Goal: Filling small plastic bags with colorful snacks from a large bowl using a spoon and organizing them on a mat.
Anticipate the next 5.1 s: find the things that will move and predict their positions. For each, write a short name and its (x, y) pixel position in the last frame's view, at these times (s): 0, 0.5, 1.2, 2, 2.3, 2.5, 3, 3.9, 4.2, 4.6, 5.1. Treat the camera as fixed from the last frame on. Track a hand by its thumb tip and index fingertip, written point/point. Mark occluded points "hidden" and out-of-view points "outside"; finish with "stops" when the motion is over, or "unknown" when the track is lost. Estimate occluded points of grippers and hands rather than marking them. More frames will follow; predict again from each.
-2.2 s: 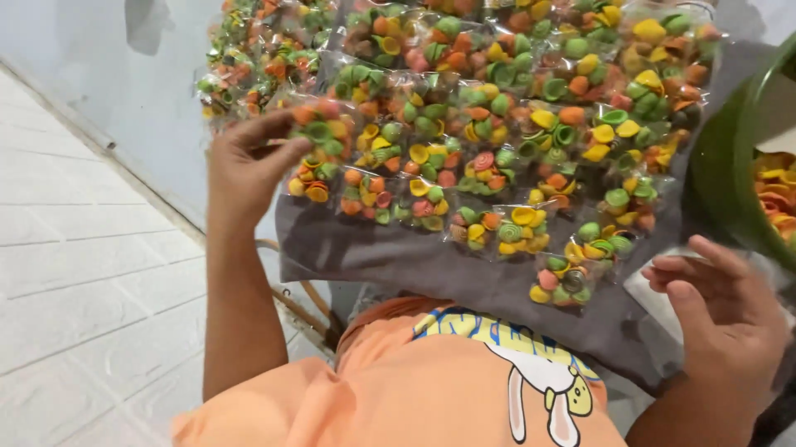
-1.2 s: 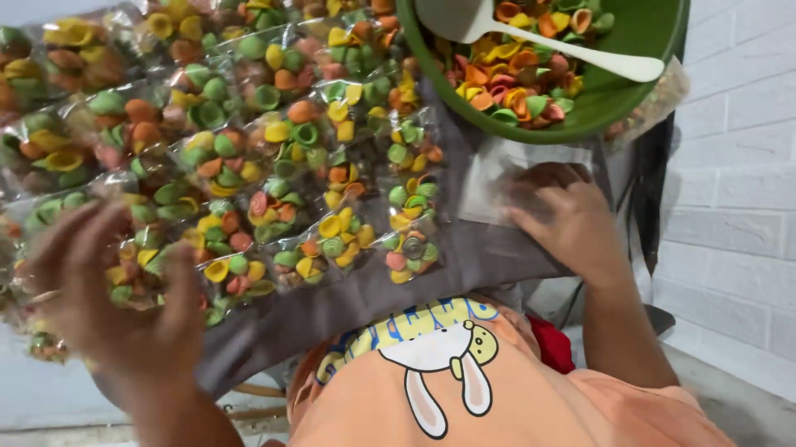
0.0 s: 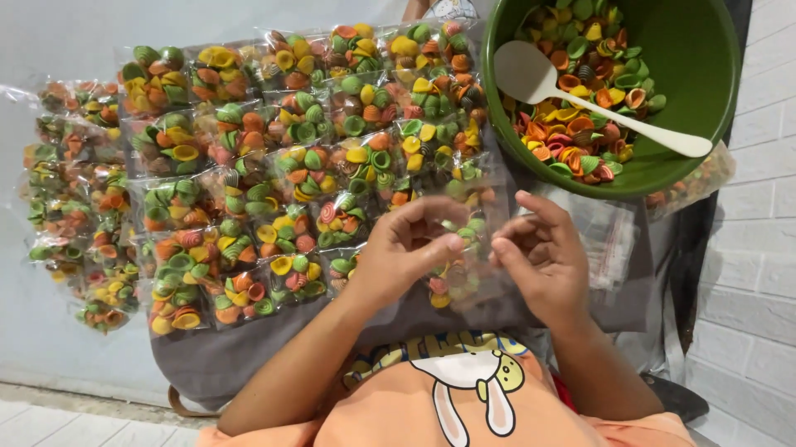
small clear plastic bag: (473, 255) (452, 241) (468, 261) (457, 222) (456, 212) (456, 212) (451, 220) (432, 237) (460, 232) (447, 227) (433, 221)
left hand: (472, 246)/(469, 213) (453, 231)/(441, 223) (480, 295)/(472, 206) (436, 233)/(428, 165) (438, 219)/(421, 161) (440, 221)/(422, 162) (423, 213)/(429, 162) (454, 267)/(454, 188) (447, 288)/(459, 197) (448, 254)/(469, 201) (411, 238)/(452, 202)
right hand: (499, 244)/(523, 196) (501, 245)/(546, 197) (518, 262)/(515, 192) (464, 227)/(463, 201) (465, 218)/(471, 187) (463, 218)/(462, 209) (468, 227)/(467, 220) (465, 269)/(439, 215) (481, 250)/(456, 197) (486, 268)/(476, 211) (630, 122)/(632, 105)

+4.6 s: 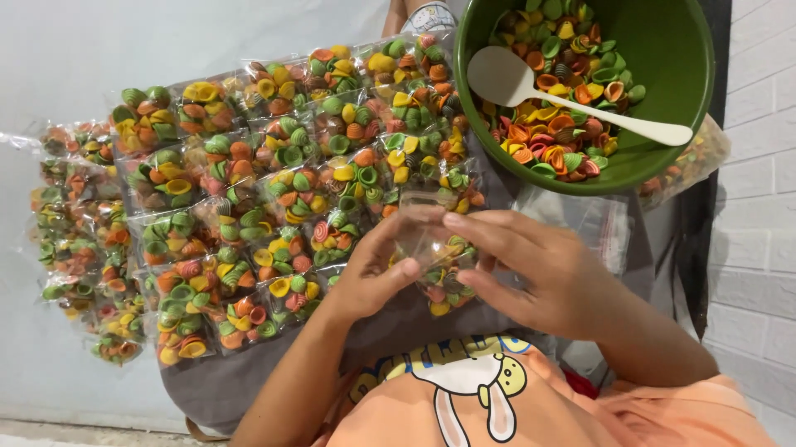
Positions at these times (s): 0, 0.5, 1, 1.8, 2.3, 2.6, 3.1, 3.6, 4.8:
small clear plastic bag: (420, 238) (412, 232) (411, 237) (412, 235) (419, 234) (430, 243) (388, 245) (392, 243) (395, 188)
white plastic spoon: (556, 101) (554, 100) (596, 49) (593, 93) (584, 114) (543, 138) (524, 108) (444, 175) (583, 55)
left hand: (425, 265)/(443, 210) (391, 252)/(430, 212) (394, 254)/(431, 213) (399, 249)/(435, 212) (407, 248)/(440, 205) (419, 255)/(452, 213) (346, 253)/(414, 195) (383, 260)/(439, 212) (416, 232)/(413, 180)
right hand: (462, 275)/(444, 221) (598, 116)/(598, 99) (653, 63)/(642, 45) (656, 101)/(645, 86) (671, 110)/(647, 103) (637, 134)/(609, 120) (630, 108)/(602, 87) (431, 244)/(429, 178) (630, 63)/(626, 51)

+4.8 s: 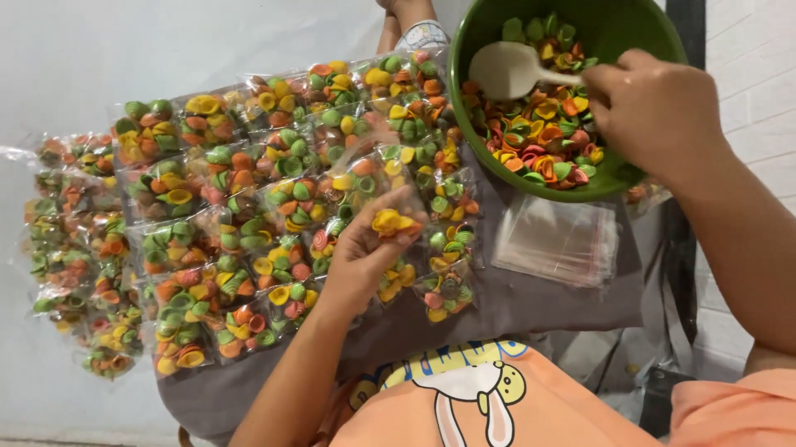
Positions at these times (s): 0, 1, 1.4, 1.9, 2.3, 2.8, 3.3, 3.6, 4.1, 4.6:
small clear plastic bag: (388, 199) (421, 202) (422, 202) (388, 195) (378, 193) (391, 192) (383, 196) (388, 196) (414, 206) (393, 198)
white plastic spoon: (560, 78) (609, 96) (552, 111) (609, 88) (630, 83) (569, 87) (559, 100) (579, 96) (557, 101) (636, 63)
left hand: (409, 241)/(405, 191) (420, 246)/(412, 206) (422, 246)/(416, 207) (403, 239)/(388, 204) (396, 233)/(384, 191) (404, 236)/(393, 191) (402, 235)/(390, 193) (404, 238)/(393, 192) (419, 245)/(413, 201) (405, 243)/(389, 188)
right hand: (602, 86)/(598, 75) (665, 103)/(654, 95) (630, 112)/(608, 100) (680, 103)/(671, 73) (681, 97)/(679, 85) (612, 87)/(611, 77) (605, 104)/(607, 95) (628, 98)/(629, 89) (624, 107)/(608, 92) (687, 79)/(680, 67)

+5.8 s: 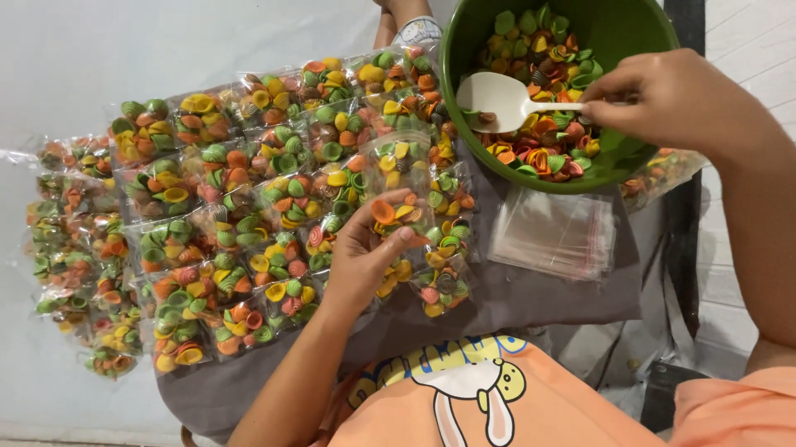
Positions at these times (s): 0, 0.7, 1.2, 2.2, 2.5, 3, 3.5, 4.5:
small clear plastic bag: (397, 192) (415, 205) (403, 199) (423, 243) (431, 241) (426, 258) (437, 268) (422, 225)
white plastic spoon: (551, 107) (530, 108) (595, 92) (520, 102) stops
left hand: (411, 234)/(407, 194) (423, 241)/(422, 202) (418, 243)/(411, 191) (411, 256)/(404, 241) (406, 254)/(406, 245) (413, 255)/(410, 239) (382, 255)/(416, 226) (382, 258)/(387, 220)
right hand: (596, 112)/(597, 102) (590, 109)/(580, 95) (638, 95)/(637, 85) (446, 255)/(444, 226) (453, 247)/(458, 235) (450, 248)/(450, 234) (471, 254)/(452, 259) (419, 265)/(439, 235)

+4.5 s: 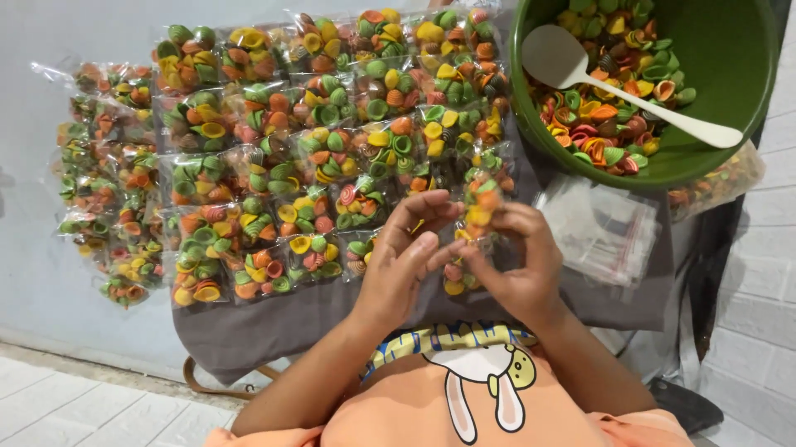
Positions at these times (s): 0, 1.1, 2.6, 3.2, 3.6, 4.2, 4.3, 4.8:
small clear plastic bag: (480, 207) (297, 225) (283, 224) stops
small clear plastic bag: hidden hidden (577, 228) (521, 249) (474, 240) (456, 235) (440, 245) (476, 236)
left hand: (436, 235)/(443, 196) (314, 254)/(247, 191) (419, 227)/(417, 183) (505, 245)/(518, 224) (481, 233)/(480, 215) (466, 224)/(455, 220) (463, 223)/(446, 224) (460, 223)/(460, 227)
right hand: (467, 249)/(495, 221) (333, 238)/(311, 185) (573, 252)/(597, 230) (526, 280)/(525, 269) (502, 274)/(522, 222) (482, 255)/(511, 195) (490, 254)/(523, 195) (473, 263)/(500, 202)

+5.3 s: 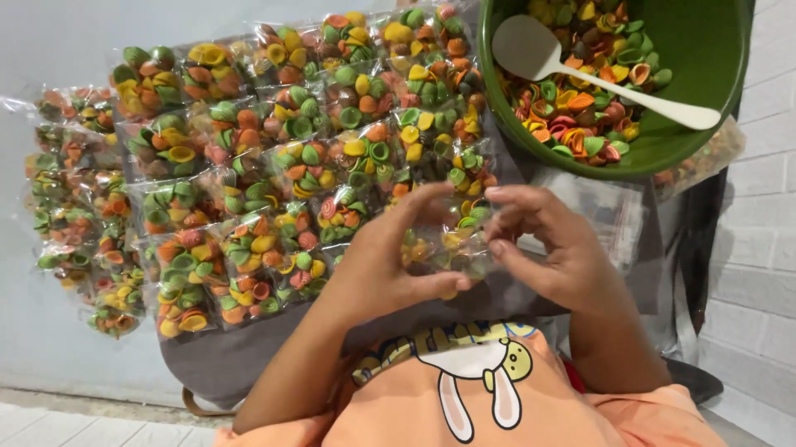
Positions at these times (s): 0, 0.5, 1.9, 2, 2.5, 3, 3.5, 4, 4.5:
small clear plastic bag: (460, 242) (460, 252) (460, 219) (455, 219) (443, 240) (454, 236) (423, 227) (429, 220) (430, 216)
white plastic spoon: (581, 76) (581, 76) (581, 76) (581, 76) (581, 76) (581, 76) (583, 77) (633, 40) (617, 67)
left hand: (460, 285)/(449, 190) (448, 253)/(450, 225) (419, 206)/(420, 204) (420, 207)/(422, 204) (468, 288)/(441, 171) (455, 253)/(472, 213) (404, 229)/(447, 216) (407, 228)/(451, 214) (411, 223)/(454, 211)
right hand: (498, 252)/(492, 193) (488, 233)/(491, 173) (478, 238)/(472, 237) (468, 243)/(470, 234) (475, 248)/(450, 224) (493, 266)/(484, 210) (624, 96)/(623, 79) (682, 50)/(682, 23) (663, 67)/(659, 56)

